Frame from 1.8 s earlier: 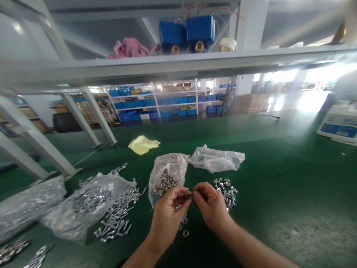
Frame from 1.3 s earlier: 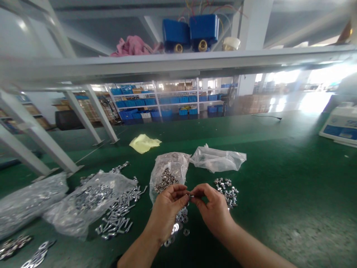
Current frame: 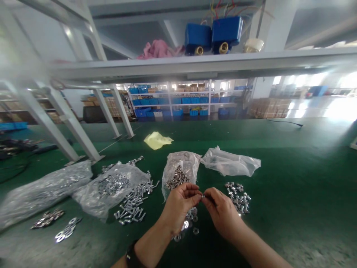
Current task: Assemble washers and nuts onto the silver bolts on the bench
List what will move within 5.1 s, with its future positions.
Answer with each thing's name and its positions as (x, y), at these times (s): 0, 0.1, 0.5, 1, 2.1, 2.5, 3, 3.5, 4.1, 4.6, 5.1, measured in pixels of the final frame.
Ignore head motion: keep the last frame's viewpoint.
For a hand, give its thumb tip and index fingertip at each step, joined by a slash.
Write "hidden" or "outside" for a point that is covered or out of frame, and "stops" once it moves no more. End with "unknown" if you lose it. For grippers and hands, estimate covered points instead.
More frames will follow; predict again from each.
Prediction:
silver bolt with washer and nut: (202, 195) (203, 195) (204, 196) (203, 196) (204, 197) (204, 196) (203, 199) (207, 208) hidden hidden hidden
left hand: (201, 196)/(198, 188) (202, 197)/(199, 189) (203, 199)/(200, 191) (202, 196)/(197, 189) (203, 198)/(198, 190) (203, 198)/(199, 190) (203, 197)/(199, 190) (193, 189)/(193, 183) (155, 179)/(155, 179) (195, 195)/(199, 194) (178, 187)/(180, 188)
right hand: (206, 198)/(207, 202) (206, 198)/(209, 207) (206, 197)/(208, 216) (206, 199)/(205, 198) (205, 198)/(207, 209) (206, 198)/(208, 211) (204, 200)/(206, 211) (213, 189)/(213, 205) (209, 193)/(209, 207) (205, 200)/(201, 197) (205, 202)/(202, 199)

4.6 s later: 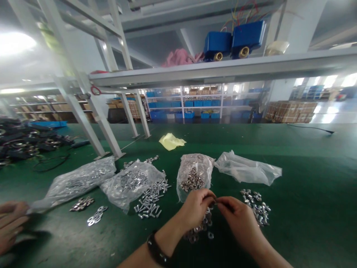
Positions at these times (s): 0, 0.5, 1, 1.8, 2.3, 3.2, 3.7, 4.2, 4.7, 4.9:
silver bolt with washer and nut: (216, 201) (217, 204) (214, 207) (216, 211) (216, 200) (221, 196) (216, 198) (217, 199) (219, 198) (220, 199)
left hand: (210, 197)/(214, 197) (192, 187)/(194, 189) (210, 203)/(212, 204) (210, 212)/(212, 217) (213, 199)/(211, 206) (209, 195)/(211, 190) (216, 201)/(214, 189) (216, 202)/(213, 188) (217, 201)/(219, 198) (219, 200)/(219, 197)
right hand: (221, 203)/(216, 200) (221, 205)/(218, 202) (222, 208)/(216, 206) (221, 213)/(217, 212) (221, 205)/(219, 203) (225, 199)/(221, 193) (220, 203)/(216, 199) (224, 203)/(221, 199) (225, 203)/(221, 201) (225, 200)/(222, 202)

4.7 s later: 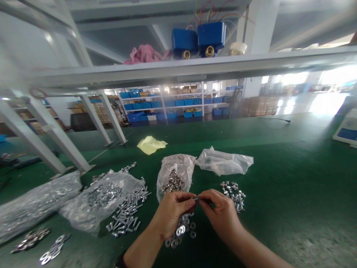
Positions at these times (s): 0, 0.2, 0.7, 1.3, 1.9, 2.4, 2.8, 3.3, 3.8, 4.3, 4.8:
silver bolt with washer and nut: (197, 198) (198, 198) (199, 199) (198, 201) (198, 201) (197, 201) (198, 202) (204, 205) (204, 205) hidden hidden
left hand: (195, 202)/(198, 197) (196, 200)/(198, 196) (199, 200)/(199, 199) (197, 201)/(198, 200) (197, 202)/(198, 200) (198, 202)/(199, 200) (198, 203)/(200, 201) (146, 189)/(146, 191) unknown
right hand: (203, 202)/(199, 200) (202, 199)/(201, 201) (202, 199)/(203, 208) (201, 200)/(203, 211) (201, 199)/(203, 212) (200, 199)/(202, 210) (198, 203)/(202, 214) (207, 193)/(214, 209) (206, 195)/(211, 212) (197, 209)/(197, 207) (203, 201)/(203, 199)

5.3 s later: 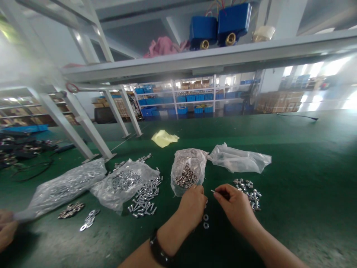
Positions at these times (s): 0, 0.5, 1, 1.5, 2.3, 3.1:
left hand: (206, 199)/(205, 205) (206, 201)/(207, 198) (207, 192)/(206, 191) (212, 194)/(212, 191) (183, 183)/(184, 182) (204, 193)/(209, 190)

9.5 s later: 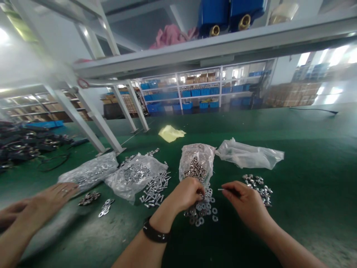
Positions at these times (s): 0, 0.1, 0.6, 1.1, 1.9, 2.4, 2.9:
silver bolt with washer: (220, 190) (220, 190) (219, 193) (218, 194) (215, 195) (217, 192) (218, 191)
left hand: (203, 198)/(206, 196) (201, 201)/(207, 196) (208, 192)/(210, 192) (206, 193)/(205, 194) (215, 193)/(214, 193) (216, 193)/(216, 191) (220, 200)/(219, 191)
right hand: (227, 190)/(223, 188) (226, 190)/(222, 189) (224, 194)/(220, 191) (223, 196)/(219, 192) (218, 197)/(215, 195) (220, 193)/(217, 193) (220, 193)/(216, 195)

